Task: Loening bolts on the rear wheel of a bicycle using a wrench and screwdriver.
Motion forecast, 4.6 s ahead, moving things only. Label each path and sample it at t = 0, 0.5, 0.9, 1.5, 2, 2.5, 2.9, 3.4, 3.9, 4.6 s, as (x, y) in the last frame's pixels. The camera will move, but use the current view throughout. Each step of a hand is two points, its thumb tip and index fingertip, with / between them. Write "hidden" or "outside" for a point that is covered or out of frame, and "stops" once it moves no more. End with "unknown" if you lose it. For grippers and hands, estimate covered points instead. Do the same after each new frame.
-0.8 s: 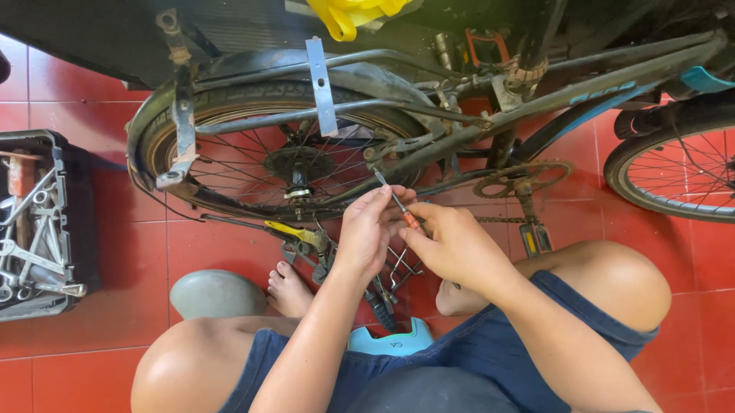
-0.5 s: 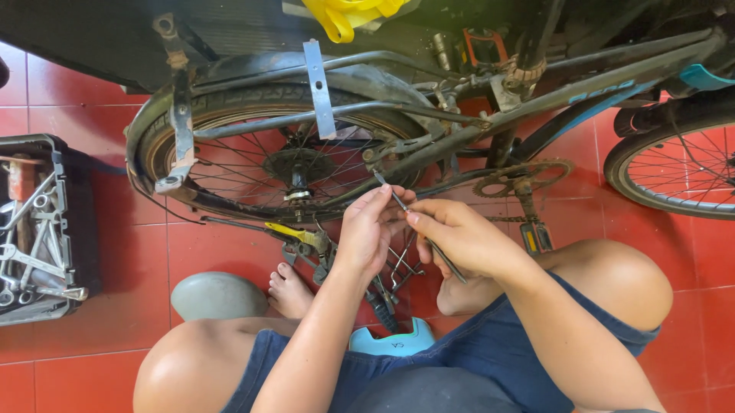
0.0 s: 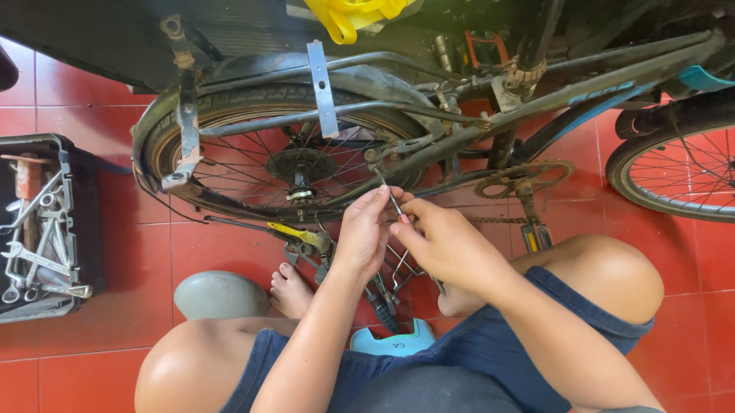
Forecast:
left hand: (386, 188)/(401, 190) (388, 185)/(402, 188) (387, 183)/(402, 187) (388, 184)/(404, 185) (390, 182)/(402, 186) (395, 183)/(407, 182) (397, 189)/(408, 178) (401, 192)/(412, 183) (390, 183)/(391, 170) (388, 182)/(388, 168)
right hand: (399, 221)/(399, 220) (408, 208)/(398, 207) (408, 216)/(398, 213) (410, 224)/(409, 209) (410, 225)/(420, 216) (412, 208)/(410, 222) (403, 227)/(407, 215) (416, 234)/(427, 219) (417, 237)/(427, 224) (411, 237)/(419, 228)

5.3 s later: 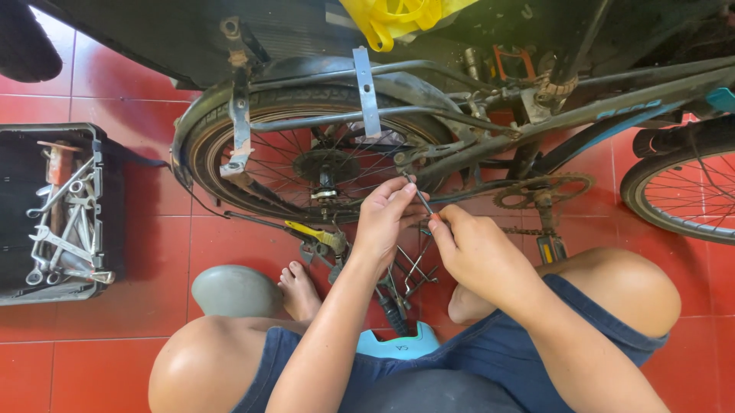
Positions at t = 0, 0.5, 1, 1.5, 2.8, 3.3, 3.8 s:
left hand: (414, 186)/(414, 177) (413, 190)/(416, 178) (410, 186)/(415, 183) (410, 191)/(413, 187) (344, 267)/(346, 261) (313, 248)/(317, 243) (301, 230)/(306, 228)
right hand: (438, 224)/(438, 228) (436, 221)/(430, 219) (428, 225)/(425, 215) (424, 227)/(416, 225) (354, 262)/(361, 258) (309, 254)/(312, 252) (308, 228)/(304, 228)

